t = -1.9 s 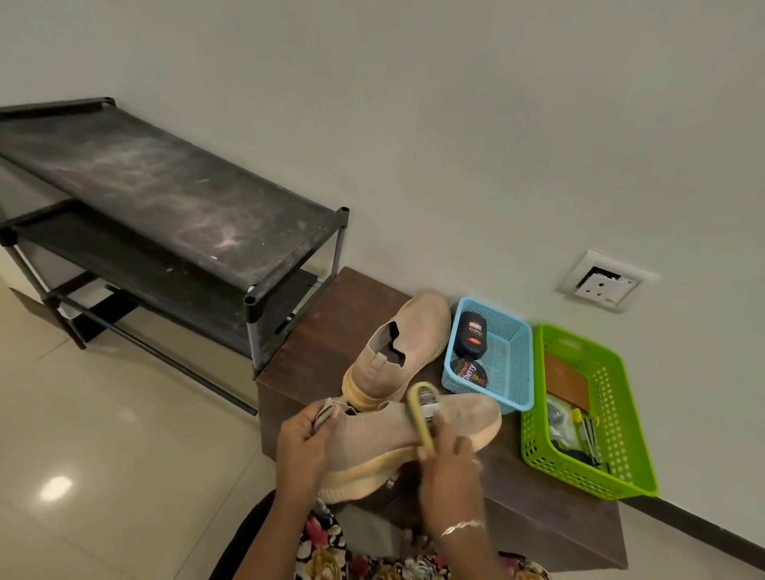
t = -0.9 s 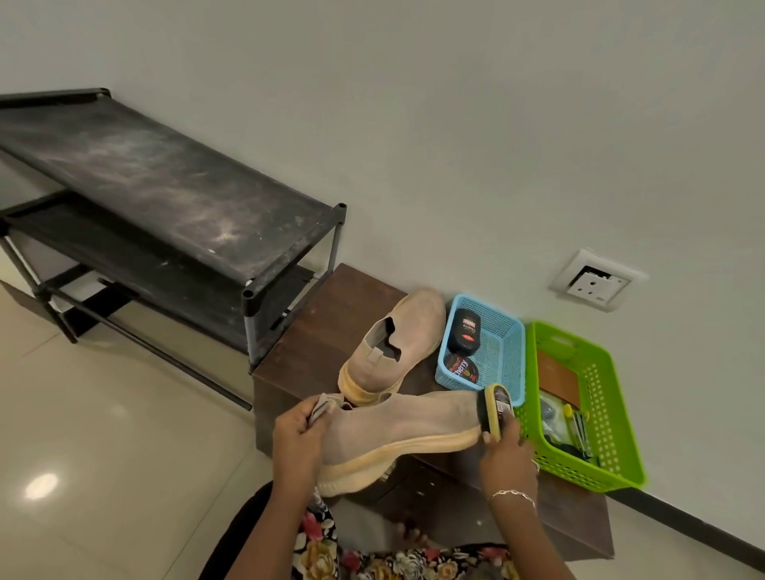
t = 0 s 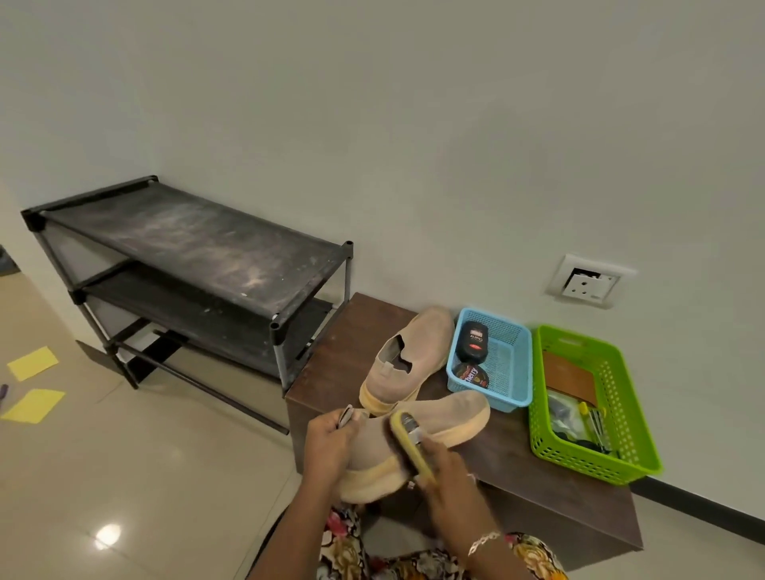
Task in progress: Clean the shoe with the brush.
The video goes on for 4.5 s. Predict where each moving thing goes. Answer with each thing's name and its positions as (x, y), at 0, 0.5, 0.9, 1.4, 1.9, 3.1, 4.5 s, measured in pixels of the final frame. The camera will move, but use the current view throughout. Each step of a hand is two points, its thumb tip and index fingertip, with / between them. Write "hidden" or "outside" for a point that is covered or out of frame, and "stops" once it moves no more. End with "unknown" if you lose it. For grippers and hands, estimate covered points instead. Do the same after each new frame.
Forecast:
beige slip-on shoe: (412, 433) (398, 438) (398, 433) (393, 442) (396, 445) (445, 413) (458, 406)
yellow shoe brush with black bristles: (412, 445) (394, 447) (369, 454) (406, 442) (398, 450) (517, 463) (532, 511)
left hand: (360, 416)/(368, 423) (346, 419)/(362, 422) (347, 418)/(358, 426) (355, 447)/(378, 426) (358, 451)/(380, 426) (426, 343)/(443, 352) (456, 459)/(440, 432)
right hand: (420, 469)/(420, 428) (396, 466)/(397, 428) (365, 482)/(368, 435) (408, 468)/(407, 433) (399, 475)/(396, 438) (509, 469)/(512, 465) (505, 517)/(511, 500)

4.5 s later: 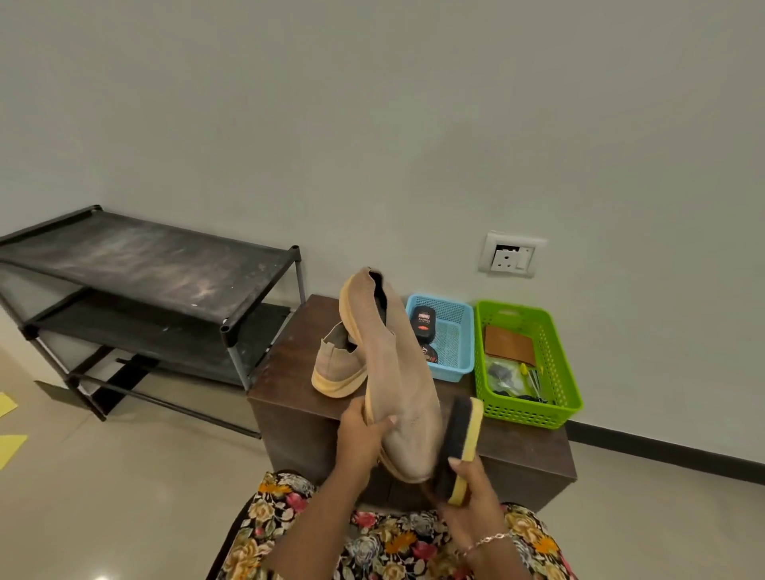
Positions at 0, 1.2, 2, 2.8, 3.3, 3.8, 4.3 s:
beige slip-on shoe: (394, 373) (388, 424) (378, 417) (375, 423) (369, 423) stops
yellow shoe brush with black bristles: (460, 450) (410, 453) (370, 438) (412, 412) (404, 408) (408, 406) (410, 404)
left hand: (396, 419)/(382, 400) (355, 465)/(358, 448) (336, 420)/(339, 423) (340, 422)/(343, 413) (338, 426)/(335, 429) stops
right hand: (438, 458)/(443, 444) (399, 456)/(394, 455) (371, 449)/(385, 406) (412, 422)/(421, 392) (405, 419)/(412, 387) (407, 422)/(417, 388) (413, 418)/(420, 384)

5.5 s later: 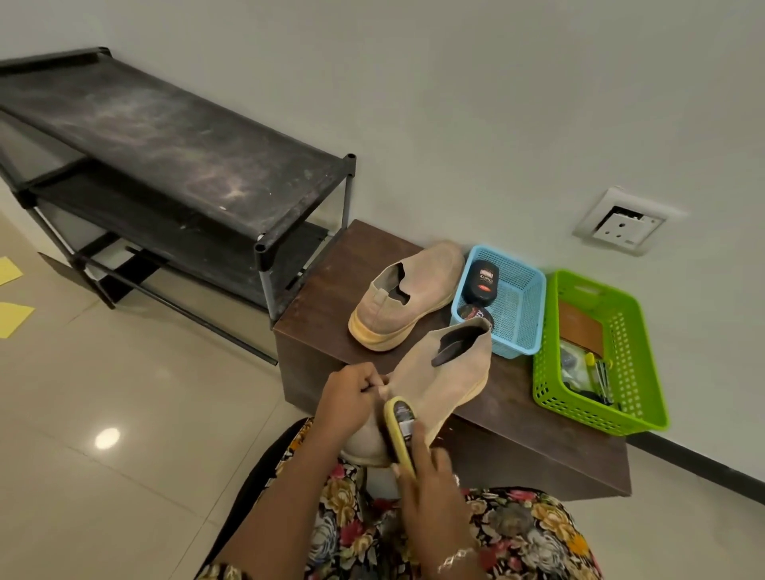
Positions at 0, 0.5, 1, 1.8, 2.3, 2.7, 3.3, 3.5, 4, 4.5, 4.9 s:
beige slip-on shoe: (424, 390) (443, 396) (465, 405) (468, 403) (416, 378) (413, 374) (409, 371) (409, 370) (404, 374) (407, 376) (418, 365)
yellow shoe brush with black bristles: (404, 437) (401, 467) (437, 488) (437, 472) (483, 382) (479, 377) (485, 376) (485, 378) (487, 382) (485, 382) (440, 404)
left hand: (375, 387)/(378, 395) (389, 387)/(392, 396) (419, 400)/(426, 403) (420, 392)/(419, 384) (374, 355)/(377, 361) (407, 364)/(428, 350) (429, 373)/(435, 364) (434, 376)/(434, 367) (431, 366)/(459, 331) (444, 380)/(443, 359) (428, 351)/(444, 354)
right hand: (388, 453)/(409, 403) (392, 505)/(407, 425) (428, 543)/(441, 440) (438, 523)/(430, 431) (475, 398)/(489, 376) (473, 392)/(483, 369) (476, 388)/(487, 369) (482, 397)/(487, 370) (483, 398)/(488, 376) (479, 392)/(487, 373) (436, 422)/(449, 386)

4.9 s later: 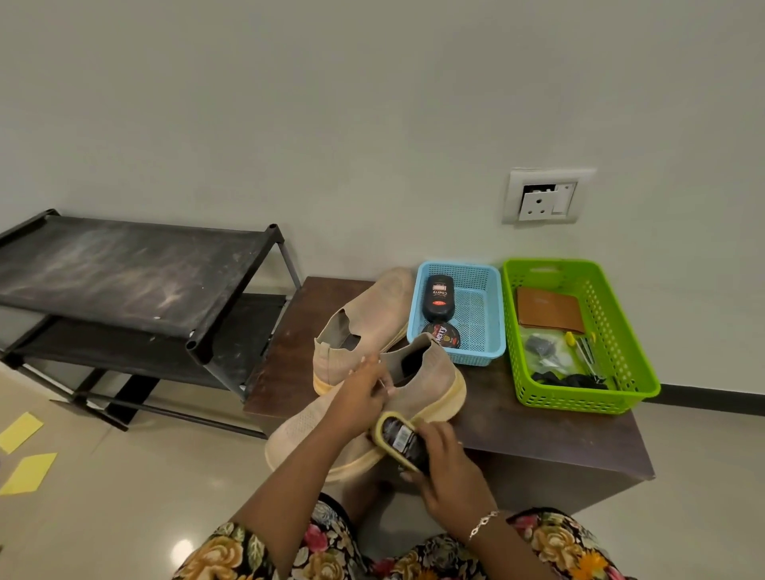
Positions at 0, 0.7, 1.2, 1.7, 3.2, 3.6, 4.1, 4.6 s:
yellow shoe brush with black bristles: (404, 444) (469, 385) (458, 383) (450, 386) (419, 408) (417, 427) (393, 451) (455, 420)
right hand: (403, 465)/(411, 421) (458, 403)/(480, 387) (449, 400)/(469, 378) (442, 407)/(460, 382) (423, 426)/(429, 384) (414, 449)/(423, 400) (402, 472)/(402, 428) (444, 439)/(456, 418)

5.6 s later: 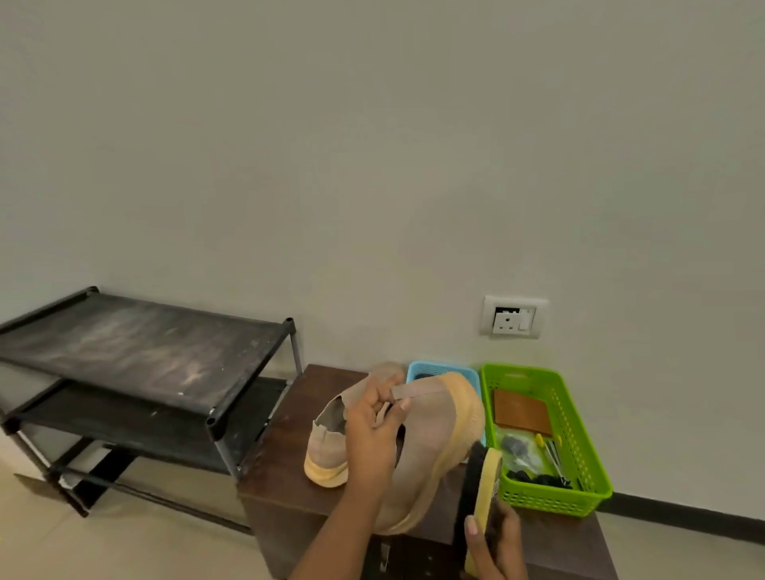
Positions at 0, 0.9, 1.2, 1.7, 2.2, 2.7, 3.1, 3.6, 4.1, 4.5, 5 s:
beige slip-on shoe: (423, 445) (402, 460) (397, 460) (383, 479) (410, 481) (387, 485) (374, 513) (380, 516) (403, 506) (417, 502) (446, 493)
yellow shoe brush with black bristles: (480, 505) (456, 419) (444, 412) (391, 437) (471, 435) (417, 452) (389, 478) (399, 481) (426, 459) (405, 458) (448, 461)
left hand: (407, 404)/(410, 396) (369, 427)/(379, 438) (362, 428)/(373, 433) (377, 424)/(390, 422) (356, 410)/(384, 405) (354, 406)/(380, 420) (365, 404)/(362, 420) (376, 408)/(372, 427) (393, 409)/(395, 431) (416, 405)/(437, 416) (415, 407)/(444, 414)
right hand: (459, 524)/(477, 497) (439, 432)/(474, 387) (435, 427)/(459, 382) (380, 455)/(405, 403) (456, 440)/(474, 404) (414, 473)/(401, 429) (391, 519)/(387, 460) (397, 504)/(388, 453) (417, 481)/(415, 433) (396, 460)/(393, 408) (456, 504)/(448, 442)

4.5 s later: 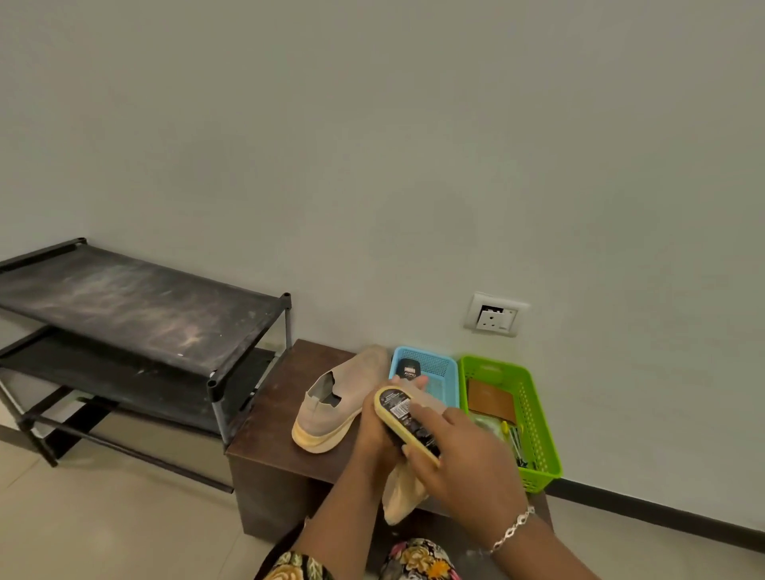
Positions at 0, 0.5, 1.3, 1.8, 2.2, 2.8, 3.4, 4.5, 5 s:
beige slip-on shoe: (409, 466) (431, 461) (432, 433) (407, 449) (388, 445) (366, 444) (355, 429) (352, 420) (360, 418)
yellow shoe brush with black bristles: (410, 427) (441, 434) (434, 468) (437, 397) (422, 395) (392, 425) (381, 448) (407, 434) (395, 461)
left hand: (414, 385)/(432, 396) (411, 387)/(435, 395) (400, 371)/(416, 387) (407, 383)/(430, 393) (402, 392)/(420, 405) (377, 378)/(396, 399) (363, 371)/(379, 396) (374, 420)/(351, 403) (377, 430)/(338, 395)
right hand: (404, 428)/(401, 385) (445, 469)/(442, 418) (434, 522)/(428, 464) (430, 414)/(425, 376) (423, 411)/(412, 378) (392, 456)/(384, 412) (385, 473)/(372, 428) (404, 440)/(401, 412) (388, 457)/(400, 433)

